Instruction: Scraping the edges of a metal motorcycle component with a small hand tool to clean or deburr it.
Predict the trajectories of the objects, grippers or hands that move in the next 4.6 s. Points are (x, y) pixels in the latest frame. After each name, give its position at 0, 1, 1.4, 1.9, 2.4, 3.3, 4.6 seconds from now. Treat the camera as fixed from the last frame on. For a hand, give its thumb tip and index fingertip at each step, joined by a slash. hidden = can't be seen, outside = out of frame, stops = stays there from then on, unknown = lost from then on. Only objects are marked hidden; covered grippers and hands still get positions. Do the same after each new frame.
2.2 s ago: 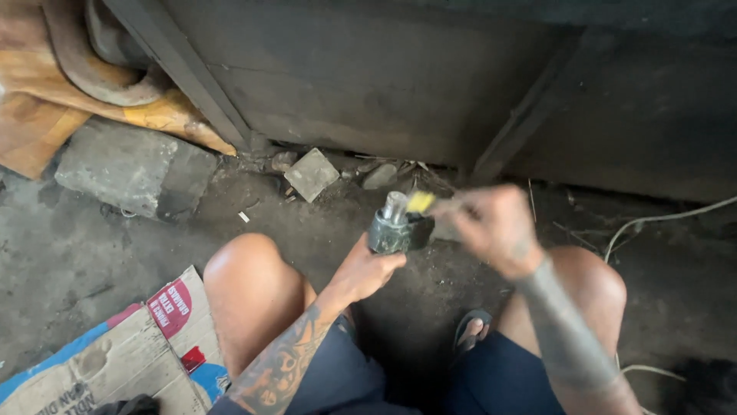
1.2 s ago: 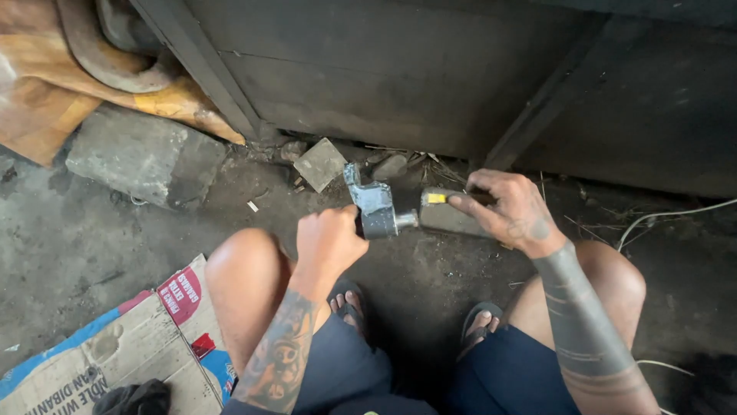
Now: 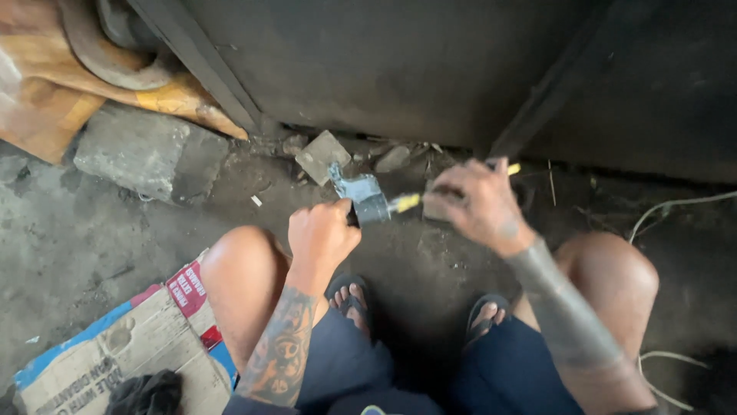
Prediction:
grey metal motorcycle fork part: (370, 204) (367, 204) (366, 203) (369, 203) (366, 207) (367, 210) (375, 227)
small yellow-handled brush: (441, 190) (458, 181) (456, 175) (442, 191) (458, 179) (466, 176) (447, 194)
left hand: (342, 228)/(343, 220) (350, 228)/(344, 225) (349, 229)/(342, 229) (359, 228)/(349, 227) (366, 229)/(351, 232) (378, 233)/(356, 242) (377, 252)/(371, 256)
right hand: (432, 202)/(436, 193) (454, 189)/(457, 179) (443, 191)/(445, 182) (433, 195)/(439, 191) (441, 188)/(450, 179) (452, 181)/(460, 176) (430, 206)/(435, 196)

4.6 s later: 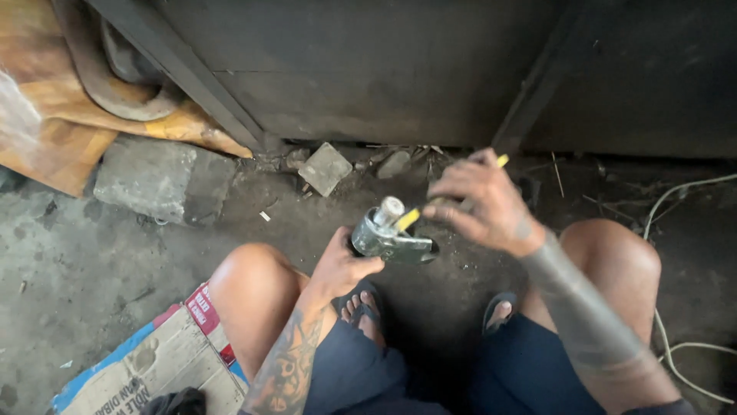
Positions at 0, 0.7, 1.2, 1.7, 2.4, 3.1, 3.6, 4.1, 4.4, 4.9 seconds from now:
grey metal motorcycle fork part: (379, 236) (382, 230) (377, 219) (354, 217) (366, 226) (345, 225) (354, 238) (364, 252) (367, 255) (375, 255)
small yellow-handled brush: (442, 199) (428, 213) (412, 205) (466, 173) (423, 219) (439, 189) (447, 191) (429, 234) (432, 220) (440, 206)
left hand: (382, 261)/(377, 265) (387, 256)/(373, 267) (385, 238)/(374, 255) (367, 241)/(357, 252) (370, 253)/(366, 253) (354, 246)/(330, 243) (361, 248)/(336, 266) (372, 266)/(347, 271) (374, 265)/(347, 273) (379, 274)/(349, 268)
right hand: (426, 213)/(431, 202) (417, 213)/(420, 211) (402, 206)/(408, 199) (449, 185)/(450, 176) (413, 224)/(419, 218) (423, 198)/(430, 193) (428, 207)/(433, 201) (421, 238)/(425, 230) (419, 232)/(424, 225) (423, 226)/(426, 217)

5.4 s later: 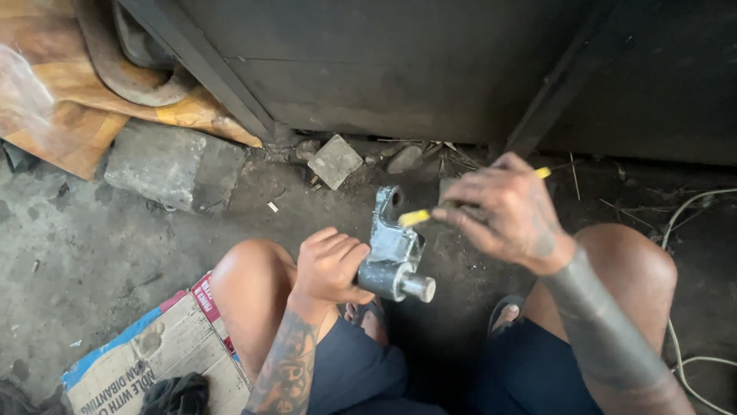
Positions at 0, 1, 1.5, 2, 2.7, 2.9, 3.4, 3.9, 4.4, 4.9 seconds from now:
grey metal motorcycle fork part: (389, 261) (385, 259) (382, 260) (391, 268) (396, 272) (395, 272) (397, 273) (378, 232) (373, 224) (375, 227)
small yellow-handled brush: (457, 204) (447, 218) (444, 228) (442, 225) (445, 221) (435, 240) (441, 231) (468, 204) (439, 206) (515, 147)
left hand: (384, 299)/(363, 255) (384, 291)/(362, 251) (387, 296)/(366, 256) (391, 285)/(373, 279) (393, 294)/(380, 282) (393, 291)/(380, 278) (396, 294)/(381, 282) (390, 254)/(372, 258) (386, 240)/(372, 252) (377, 252)/(375, 244)
right hand: (435, 224)/(442, 217) (430, 231)/(435, 227) (429, 249)/(429, 239) (433, 243)/(432, 239) (435, 243)/(423, 235) (427, 250)/(414, 244) (430, 250)/(422, 245) (457, 209)/(458, 210) (420, 214)/(428, 210) (511, 144)/(506, 147)

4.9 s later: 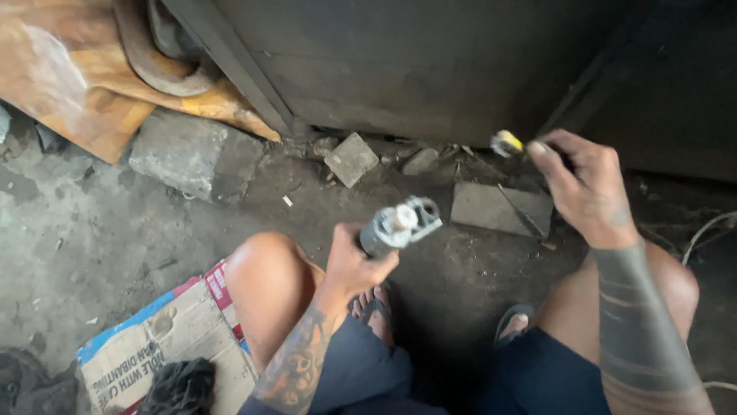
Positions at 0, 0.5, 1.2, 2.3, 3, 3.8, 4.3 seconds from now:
grey metal motorcycle fork part: (393, 228) (393, 227) (396, 213) (374, 205) (421, 268) (414, 236) (399, 206)
small yellow-handled brush: (538, 156) (451, 225) (455, 229) (577, 199) (470, 224) (543, 156) (496, 204)
left hand: (393, 253)/(391, 245) (401, 255)/(400, 249) (404, 245)/(401, 231) (383, 236)/(378, 217) (414, 298)/(411, 280) (422, 266)/(394, 260) (416, 242)/(401, 244)
right hand: (534, 153)/(528, 155) (469, 235)/(447, 204) (472, 245)/(450, 226) (590, 210)/(575, 180) (461, 243)/(453, 235) (535, 162)/(529, 151) (503, 196)/(481, 191)

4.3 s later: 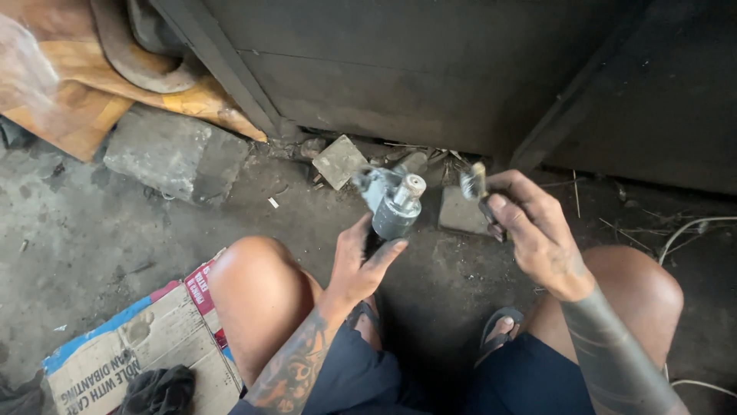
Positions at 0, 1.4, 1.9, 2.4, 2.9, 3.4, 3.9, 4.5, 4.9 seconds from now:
grey metal motorcycle fork part: (391, 205) (390, 213) (392, 217) (387, 206) (358, 199) (392, 221) (399, 246) (395, 251) (389, 244)
small yellow-handled brush: (489, 205) (492, 212) (470, 219) (455, 236) (504, 209) (478, 205) (501, 198) (494, 216) (483, 222)
left hand: (408, 242)/(393, 243) (398, 251)/(379, 253) (406, 252)/(390, 256) (411, 243)/(388, 246) (378, 227)/(372, 228) (390, 256)/(384, 263) (377, 266)/(368, 274) (369, 273)/(374, 270) (372, 276)/(378, 256)
right hand: (497, 197)/(474, 191) (473, 224)/(469, 207) (445, 230)/(444, 227) (430, 224)/(430, 221) (482, 212)/(483, 202) (451, 227)/(449, 217) (468, 214)/(467, 205) (466, 233)/(452, 221) (466, 233)/(453, 218)

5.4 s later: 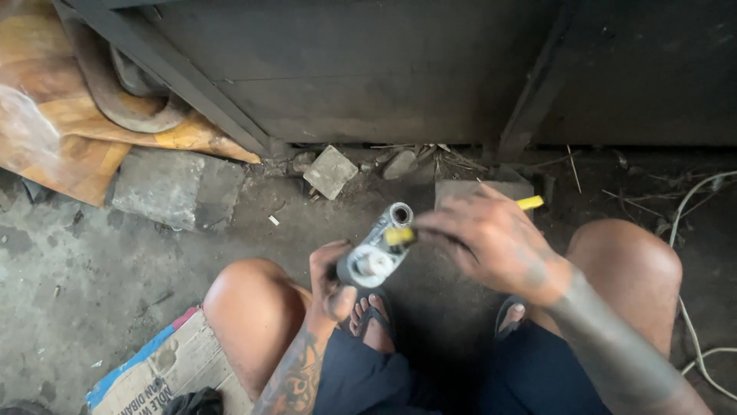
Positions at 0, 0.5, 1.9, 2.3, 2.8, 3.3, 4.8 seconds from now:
grey metal motorcycle fork part: (374, 256) (382, 263) (391, 278) (382, 234) (337, 214) (404, 220) (380, 224)
small yellow-handled brush: (450, 224) (456, 215) (431, 220) (489, 156) (430, 191) (454, 177) (438, 198)
left hand: (359, 290)/(363, 274) (381, 309)/(363, 281) (378, 303)/(375, 286) (352, 257)/(372, 253) (293, 221)/(337, 250) (358, 216)/(411, 223) (350, 218)/(378, 210)
right hand: (434, 232)/(422, 222) (433, 238)/(423, 231) (438, 253)/(405, 247) (480, 166)/(472, 153) (446, 177)/(427, 163) (474, 174)/(440, 178) (407, 217)/(407, 209)

